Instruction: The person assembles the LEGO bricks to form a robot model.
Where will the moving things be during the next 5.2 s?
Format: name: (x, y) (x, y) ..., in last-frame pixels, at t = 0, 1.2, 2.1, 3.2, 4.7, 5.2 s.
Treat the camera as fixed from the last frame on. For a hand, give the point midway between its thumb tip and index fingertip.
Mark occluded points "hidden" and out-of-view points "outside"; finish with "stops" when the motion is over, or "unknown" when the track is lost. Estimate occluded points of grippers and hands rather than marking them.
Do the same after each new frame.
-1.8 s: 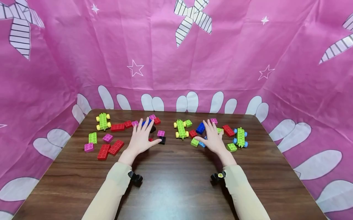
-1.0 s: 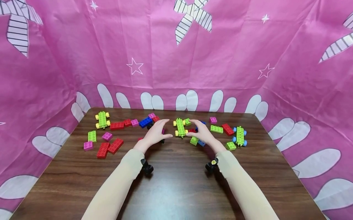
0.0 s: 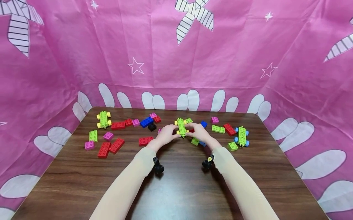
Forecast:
lime green car base with yellow wheels: (181, 127) (181, 131) (180, 136) (182, 144) (181, 149) (181, 149)
left hand: (183, 132) (184, 136) (183, 142) (183, 151) (179, 148) (171, 133)
right hand: (188, 130) (188, 134) (187, 140) (188, 149) (185, 147) (185, 147)

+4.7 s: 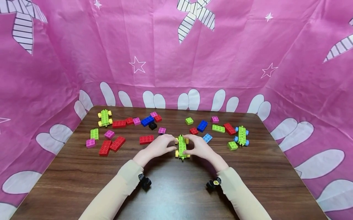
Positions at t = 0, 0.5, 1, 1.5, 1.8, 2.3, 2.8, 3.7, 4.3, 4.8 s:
small pink square brick: (162, 130) (162, 130) (162, 130) (162, 130) (163, 130) (162, 130) (162, 128) (175, 133) (180, 138) (182, 141)
left hand: (180, 146) (172, 132) (167, 130) (165, 131) (165, 131) (165, 132) (165, 128) (178, 134) (184, 139) (185, 142)

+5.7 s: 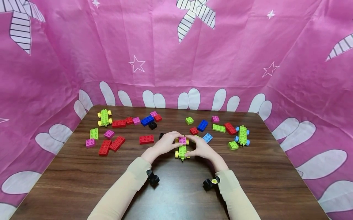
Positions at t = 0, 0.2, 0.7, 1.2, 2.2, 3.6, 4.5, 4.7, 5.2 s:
right hand: (188, 146) (188, 146) (188, 146) (188, 146) (188, 146) (188, 146) (188, 146) (189, 145) (201, 137)

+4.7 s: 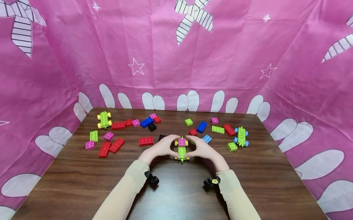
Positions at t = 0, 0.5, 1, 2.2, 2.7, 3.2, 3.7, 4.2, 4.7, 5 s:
right hand: (188, 146) (200, 138) (217, 130) (218, 128) (216, 129) (215, 130) (216, 129) (216, 130) (216, 134) (216, 134)

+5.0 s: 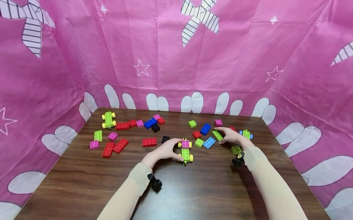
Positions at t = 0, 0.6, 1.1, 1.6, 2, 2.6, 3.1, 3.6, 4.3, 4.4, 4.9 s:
lime green rectangular brick: (218, 135) (219, 132) (209, 130) (194, 135) (188, 140) (186, 142) stops
right hand: (220, 137) (221, 133) (210, 131) (195, 135) (188, 140) (186, 143) stops

